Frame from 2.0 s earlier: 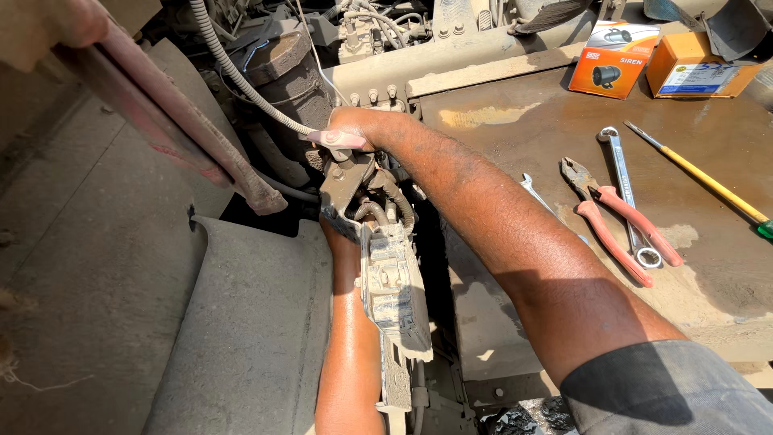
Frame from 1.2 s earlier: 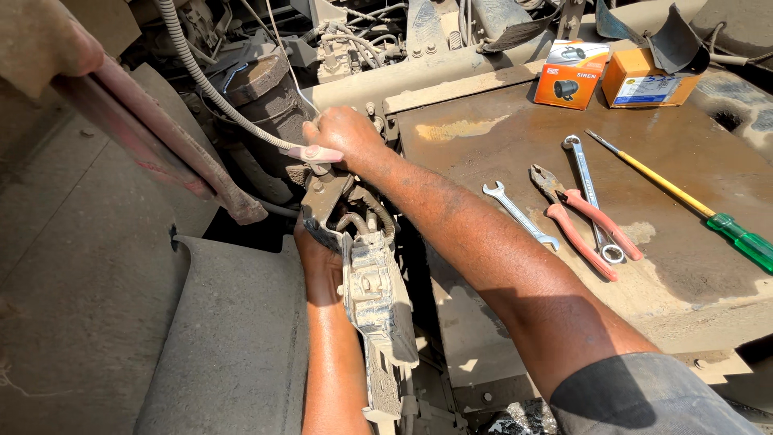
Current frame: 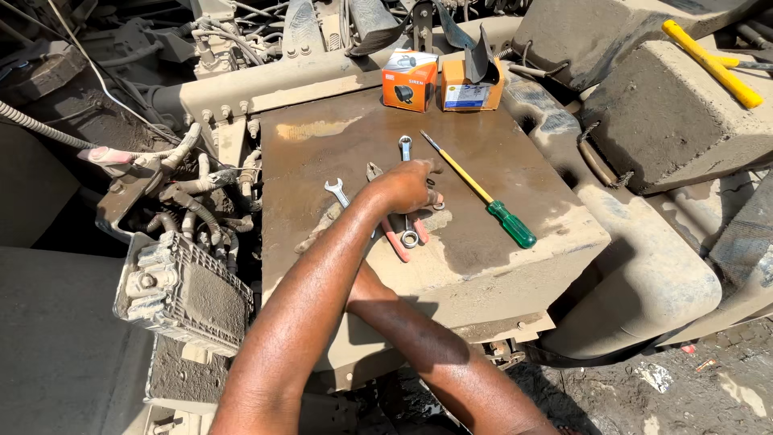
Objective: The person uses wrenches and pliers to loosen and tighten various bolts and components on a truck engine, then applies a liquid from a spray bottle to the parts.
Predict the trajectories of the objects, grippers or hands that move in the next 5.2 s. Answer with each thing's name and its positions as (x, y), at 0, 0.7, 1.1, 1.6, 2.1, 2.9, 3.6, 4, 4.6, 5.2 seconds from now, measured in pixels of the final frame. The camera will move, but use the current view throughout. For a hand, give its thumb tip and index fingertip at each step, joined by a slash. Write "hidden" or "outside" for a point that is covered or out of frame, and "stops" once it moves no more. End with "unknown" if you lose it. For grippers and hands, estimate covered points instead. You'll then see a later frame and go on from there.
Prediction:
left hand: (435, 194)/(437, 170) (107, 201)/(118, 195) (145, 193)/(157, 194) (156, 192)/(165, 194) (158, 193)/(159, 200) (157, 188)/(165, 192) (145, 190)/(159, 180) (149, 191)/(163, 182) (155, 191)/(164, 184) (135, 193)/(135, 186)
right hand: (310, 278)/(313, 261) (214, 182)/(217, 167) (193, 179)/(195, 175) (188, 154)/(205, 142) (193, 161)/(188, 143) (190, 163)/(173, 158) (204, 163)/(197, 156) (185, 176)/(159, 153) (183, 179)/(175, 161) (190, 160)/(178, 149)

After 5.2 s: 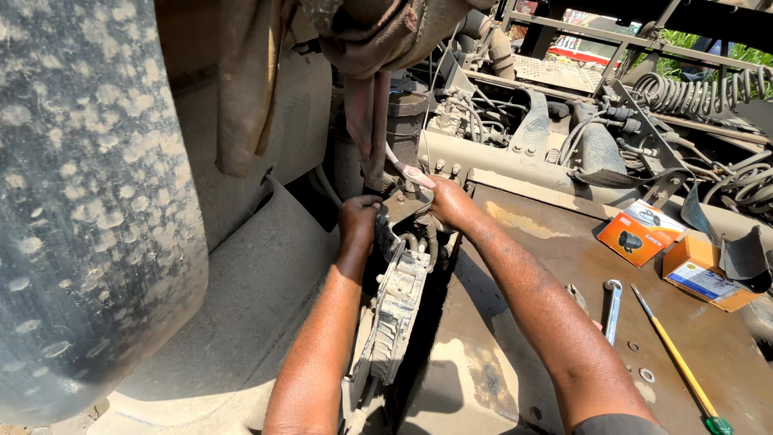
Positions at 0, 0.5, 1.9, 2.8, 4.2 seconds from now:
grey corrugated hose: (391, 157) (391, 157) (425, 80) (418, 77) (391, 108)
left hand: (379, 204)/(381, 198) (374, 193)/(374, 194) (414, 148)/(416, 146) (414, 152)/(416, 147) (390, 204)/(400, 204)
right hand: (427, 201)/(423, 187) (433, 206)/(421, 190) (457, 145)/(467, 138) (435, 132)/(447, 128) (471, 350)/(483, 320)

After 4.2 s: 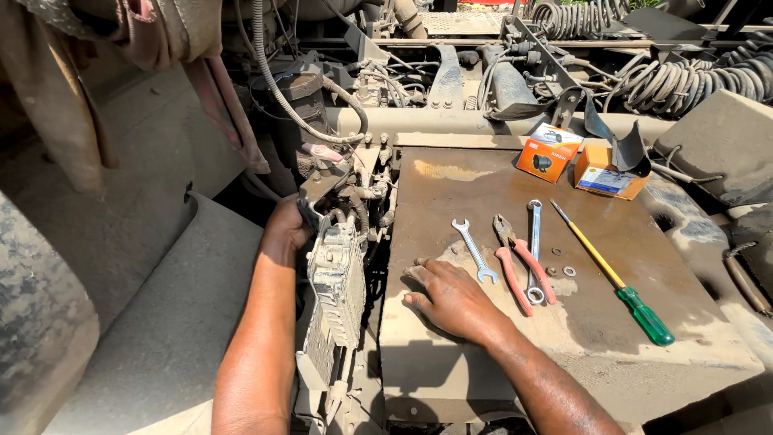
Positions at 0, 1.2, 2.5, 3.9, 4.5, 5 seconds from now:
open-end wrench: (475, 251) (475, 251) (459, 241) (246, 217) (296, 202) (304, 204)
left hand: (313, 188)/(324, 185) (308, 215)/(318, 214) (315, 206)/(322, 195) (248, 239)/(247, 236) (307, 211)/(312, 219) (312, 214)/(319, 214)
right hand: (409, 299)/(417, 270) (450, 315)/(451, 300) (472, 255)/(476, 251) (360, 200)/(358, 198) (370, 217)/(357, 216) (345, 213)/(344, 217)

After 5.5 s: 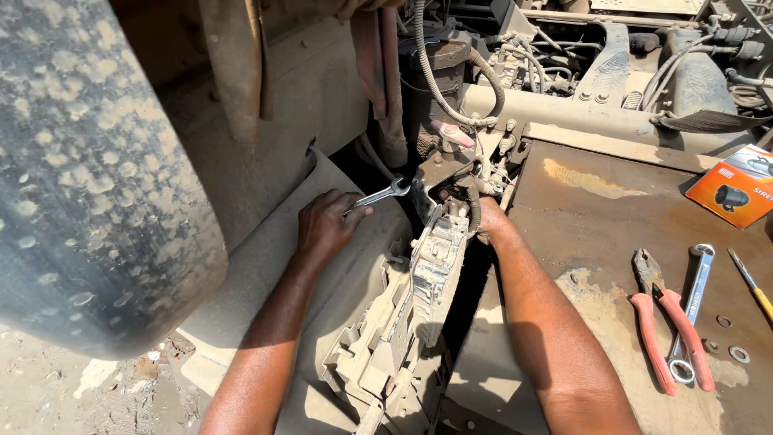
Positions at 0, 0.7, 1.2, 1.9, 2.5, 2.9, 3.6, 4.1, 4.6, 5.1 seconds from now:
open-end wrench: (372, 198) (369, 187) (323, 192) (381, 188) (389, 192) (386, 192) (388, 188) (385, 190) (378, 189) (332, 255)
left hand: (370, 213)/(359, 199) (367, 199)/(352, 192) (324, 186)/(325, 193) (378, 182)/(377, 182) (375, 187)/(372, 181) (370, 188)/(370, 183) (361, 178)/(371, 176) (367, 186)/(365, 177) (347, 184)/(346, 173) (289, 261)/(281, 254)
right hand: (450, 196)/(444, 193) (468, 192)/(457, 194) (440, 192)/(427, 192) (445, 201)/(438, 200) (444, 210)/(443, 206) (446, 208)/(445, 200) (447, 209)/(445, 202) (449, 200)/(446, 200) (448, 203)/(443, 200) (451, 218)/(449, 213)

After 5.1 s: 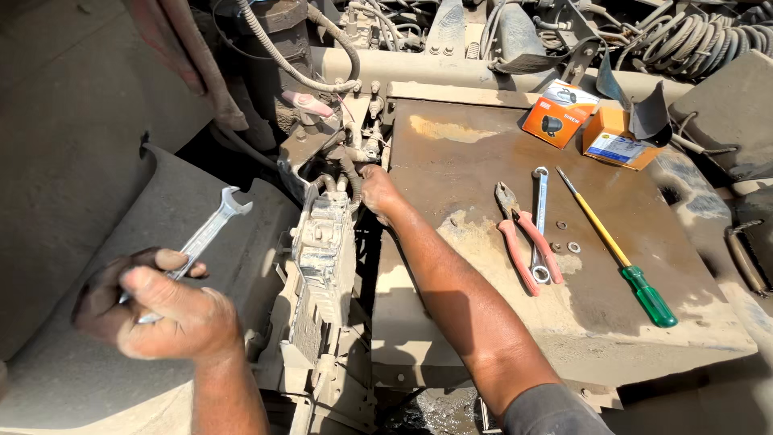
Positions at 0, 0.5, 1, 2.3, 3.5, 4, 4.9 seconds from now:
open-end wrench: (193, 249) (481, 233) (490, 257) stops
pink-handled pliers: (522, 232) (523, 224) (535, 166) (420, 164) (521, 207) stops
left hand: (126, 269)/(120, 263) (494, 276)/(499, 262) (402, 277)/(394, 259) (275, 172)/(280, 166) (321, 156)/(336, 158) (333, 150)/(344, 155) (328, 150)/(345, 152)
right hand: (345, 184)/(343, 178) (514, 262)/(527, 232) (547, 189)/(528, 170) (420, 189)/(420, 200) (369, 140)/(362, 144) (355, 139)/(344, 138) (353, 140)/(351, 147)

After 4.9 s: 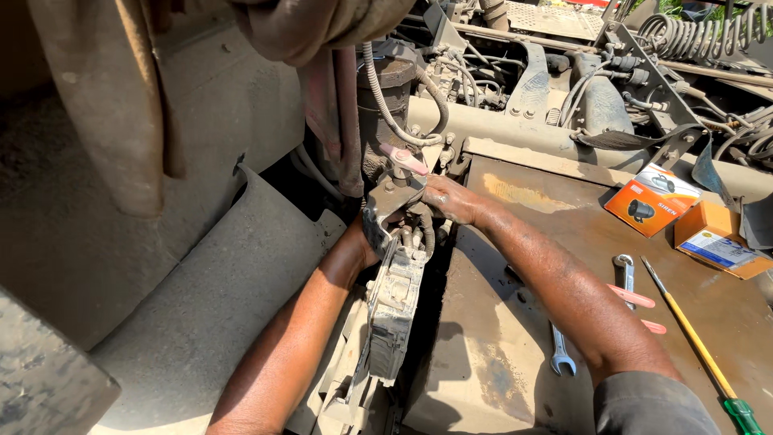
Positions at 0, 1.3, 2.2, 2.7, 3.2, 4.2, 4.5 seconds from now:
open-end wrench: (559, 344) (559, 344) (559, 344) (573, 311) (641, 392) outside (269, 268)
left hand: (395, 198)/(411, 203) (413, 199)/(422, 193) (372, 183)/(389, 184) (369, 201)/(376, 200) unknown
right hand: (422, 192)/(417, 198) (428, 174)/(418, 175) (569, 346)/(575, 336) (572, 333)/(595, 322) outside/(635, 412) outside (482, 366)/(473, 343)

